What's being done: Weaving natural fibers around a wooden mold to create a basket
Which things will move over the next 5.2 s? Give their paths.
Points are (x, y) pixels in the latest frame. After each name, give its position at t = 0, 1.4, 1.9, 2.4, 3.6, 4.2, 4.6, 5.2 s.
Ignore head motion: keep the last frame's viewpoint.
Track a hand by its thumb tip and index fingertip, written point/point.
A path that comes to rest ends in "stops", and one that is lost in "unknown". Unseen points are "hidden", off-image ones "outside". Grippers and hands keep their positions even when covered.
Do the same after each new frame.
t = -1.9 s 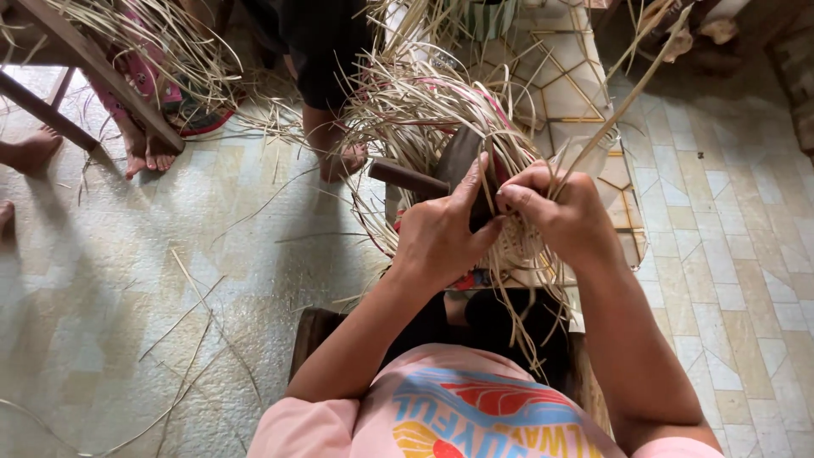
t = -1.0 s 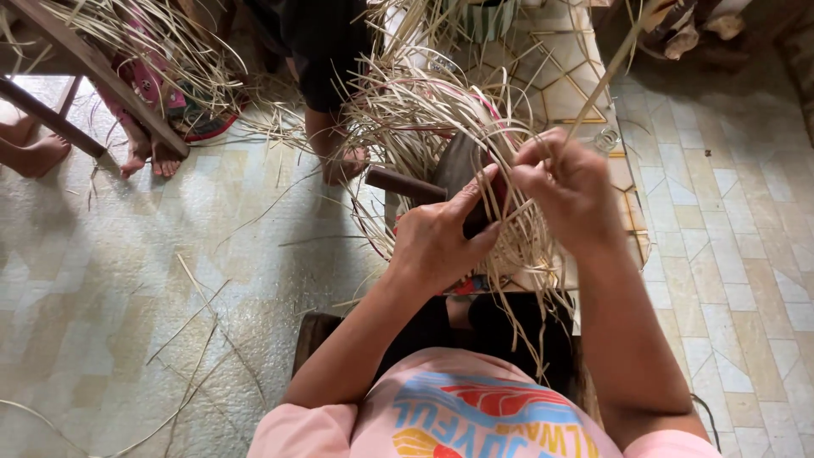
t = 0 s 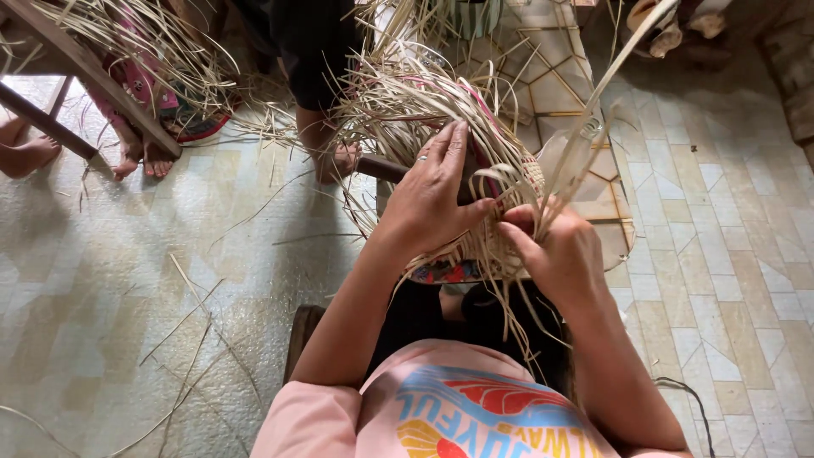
bunch of pale fiber strips: (556, 204) (557, 151) (566, 185) (625, 203) (550, 157) (547, 139) (530, 138) (582, 175)
left hand: (494, 210)/(462, 120) (488, 207)/(500, 124) (494, 207)/(491, 122) (509, 199)/(481, 117) (494, 198)/(465, 107) (498, 193)/(477, 110) (497, 194)/(473, 105) (499, 192)/(479, 116)
right hand: (503, 231)/(510, 218) (498, 180)/(506, 169) (519, 197)/(527, 202) (555, 209)/(562, 190) (503, 182)/(504, 181) (503, 173)/(507, 160) (493, 167)/(495, 159) (522, 199)/(525, 196)

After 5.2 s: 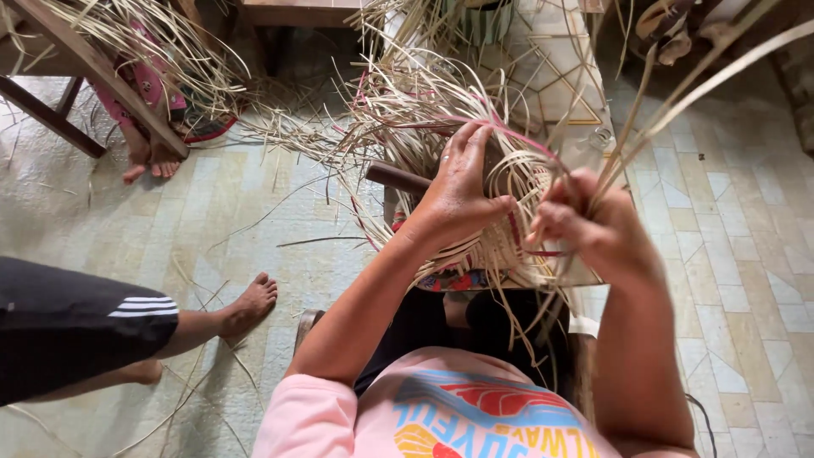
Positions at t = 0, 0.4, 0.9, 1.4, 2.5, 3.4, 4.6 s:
bunch of pale fiber strips: (600, 188) (595, 195) (588, 194) (566, 144) (548, 149) (572, 227) (573, 154)
left hand: (513, 202)/(493, 125) (520, 206)/(497, 128) (519, 203)/(509, 128) (516, 200)/(506, 129) (518, 195)/(522, 116) (523, 201)/(510, 131) (518, 199)/(524, 158)
right hand: (538, 211)/(541, 207) (534, 219)/(542, 211) (530, 226)/(534, 218) (516, 167)/(517, 174) (519, 176)/(521, 172) (530, 239)/(537, 237) (523, 171)/(530, 179)

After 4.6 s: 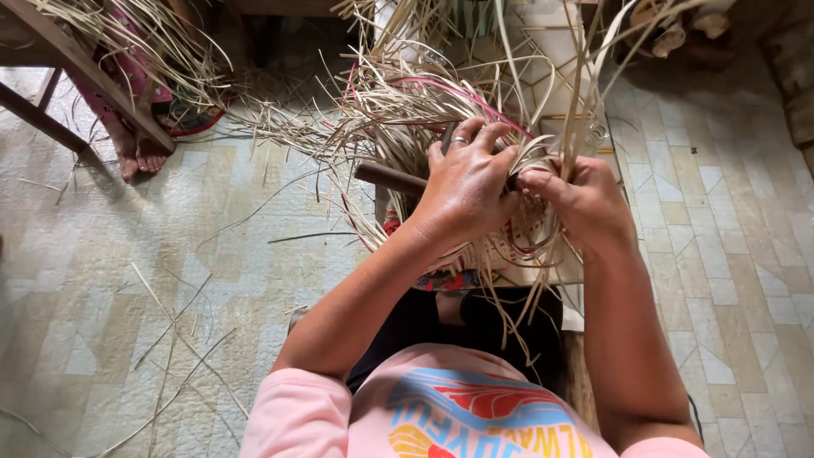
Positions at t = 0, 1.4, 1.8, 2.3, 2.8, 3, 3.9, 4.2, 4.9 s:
bunch of pale fiber strips: (568, 155) (608, 204) (573, 207) (581, 159) (578, 152) (568, 145) (591, 209) (596, 194) (610, 143)
left hand: (512, 200)/(519, 159) (517, 200)/(524, 132) (514, 200)/(528, 141) (520, 197)/(516, 143) (522, 189)/(546, 140) (520, 192)/(532, 124) (518, 195)/(527, 132) (527, 189)/(531, 148) (517, 177)/(523, 158)
right hand: (517, 172)/(524, 181) (550, 221)/(561, 203) (542, 222)/(538, 247) (533, 165)/(538, 176) (529, 186)/(535, 176) (524, 174)/(533, 172) (555, 218)/(560, 226) (541, 188)/(540, 199) (550, 160)/(560, 151)

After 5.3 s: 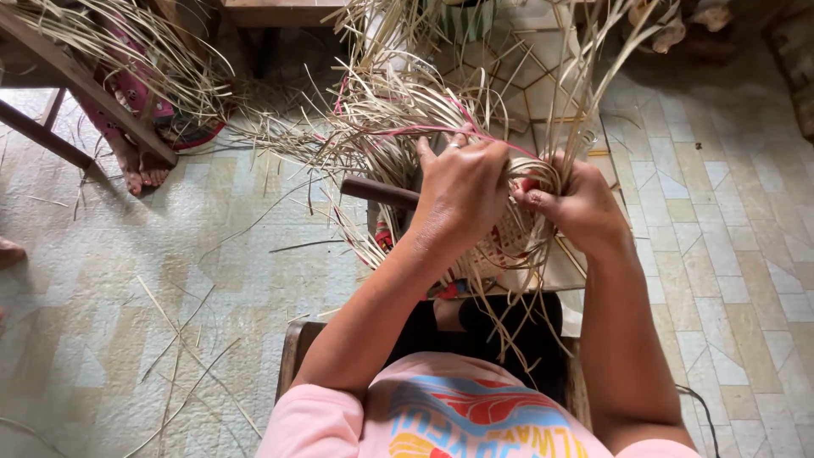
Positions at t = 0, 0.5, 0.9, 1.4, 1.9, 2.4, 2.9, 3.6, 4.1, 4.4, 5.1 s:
bunch of pale fiber strips: (563, 165) (540, 156) (525, 139) (552, 146) (595, 198) (565, 190) (546, 262) hidden hidden hidden hidden
left hand: (496, 176)/(502, 166) (479, 171)/(484, 152) (479, 167)/(481, 150) (481, 162)/(485, 149) (513, 175)/(508, 148) (528, 168)/(529, 167) (389, 59)/(362, 63) (452, 261)/(442, 257) (435, 260)/(428, 260) (387, 265)/(380, 261) (477, 280)/(497, 262)
right hand: (515, 199)/(520, 185) (510, 175)/(513, 184) (502, 171)/(518, 177) (501, 189)/(509, 162) (546, 225)/(552, 164) (566, 224)/(549, 201) (576, 288)/(559, 268) (526, 218)/(522, 208) (471, 247)/(474, 227) (468, 242)/(464, 233) (520, 187)/(508, 176)

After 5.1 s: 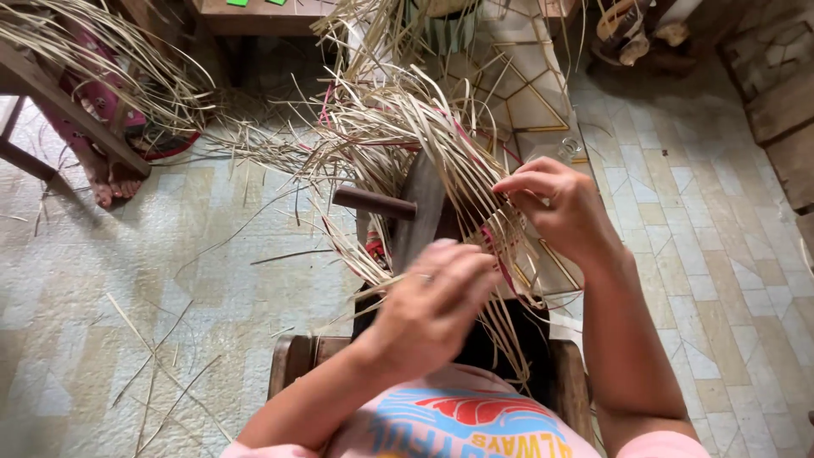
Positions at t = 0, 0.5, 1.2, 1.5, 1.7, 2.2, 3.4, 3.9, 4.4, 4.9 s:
partly woven basket on wooden mold: (440, 198) (443, 196) (452, 204) (455, 204) (451, 202) (438, 208) (439, 207) (448, 208) (446, 205) (438, 203)
single long pale fiber strip: hidden hidden hidden (316, 301) (334, 284) hidden hidden (365, 218) (479, 228) (477, 230)
left hand: (472, 291)/(491, 272) (512, 270)/(528, 238) (529, 226)/(523, 218) (492, 210)/(498, 212) (499, 212)/(501, 206) (418, 170)/(412, 186) (287, 147)/(297, 95) (505, 215)/(505, 215) (458, 248)/(440, 258) (451, 251)/(422, 277)
right hand: (508, 197)/(496, 187) (502, 191)/(508, 189) (472, 292)/(493, 258) (541, 196)/(538, 184) (521, 205)/(511, 188) (511, 208)/(510, 203) (533, 192)/(522, 179) (538, 213)/(512, 202) (537, 231)/(510, 197) (537, 231)/(509, 199)

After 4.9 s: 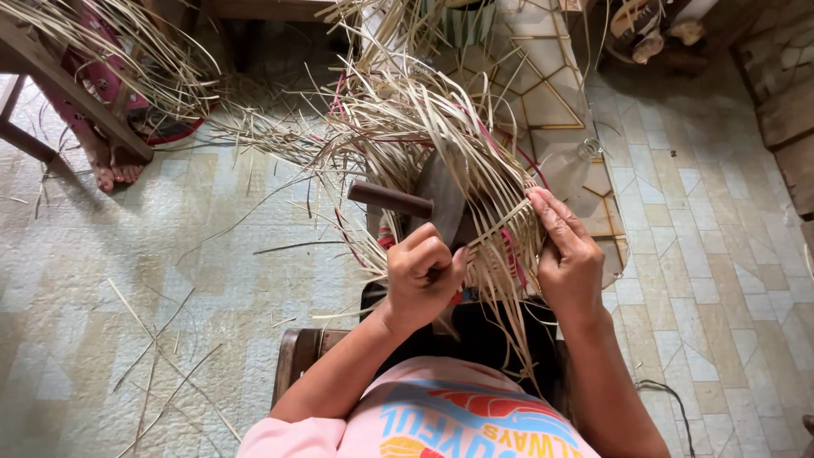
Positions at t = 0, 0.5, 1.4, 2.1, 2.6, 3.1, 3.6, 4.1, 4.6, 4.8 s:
single long pale fiber strip: (493, 226) (491, 233) (532, 198) (537, 221) (540, 207) (563, 237) (567, 338) (573, 291) (527, 199) (553, 151)
left hand: (467, 248)/(437, 274) (461, 256)/(437, 287) (474, 250)/(461, 238) (479, 250)/(464, 249) (482, 244)/(454, 258) (481, 244)/(456, 253) (480, 242)/(457, 251) (483, 243)/(452, 255) (481, 238)/(452, 256) (487, 242)/(451, 257)
right hand: (553, 229)/(528, 196) (559, 227)/(529, 197) (485, 229)/(478, 225) (481, 230)/(484, 224) (482, 207)/(486, 207) (507, 230)/(506, 228) (508, 284)/(503, 287) (546, 295)/(539, 286) (504, 267)/(502, 262) (497, 217)/(494, 219)

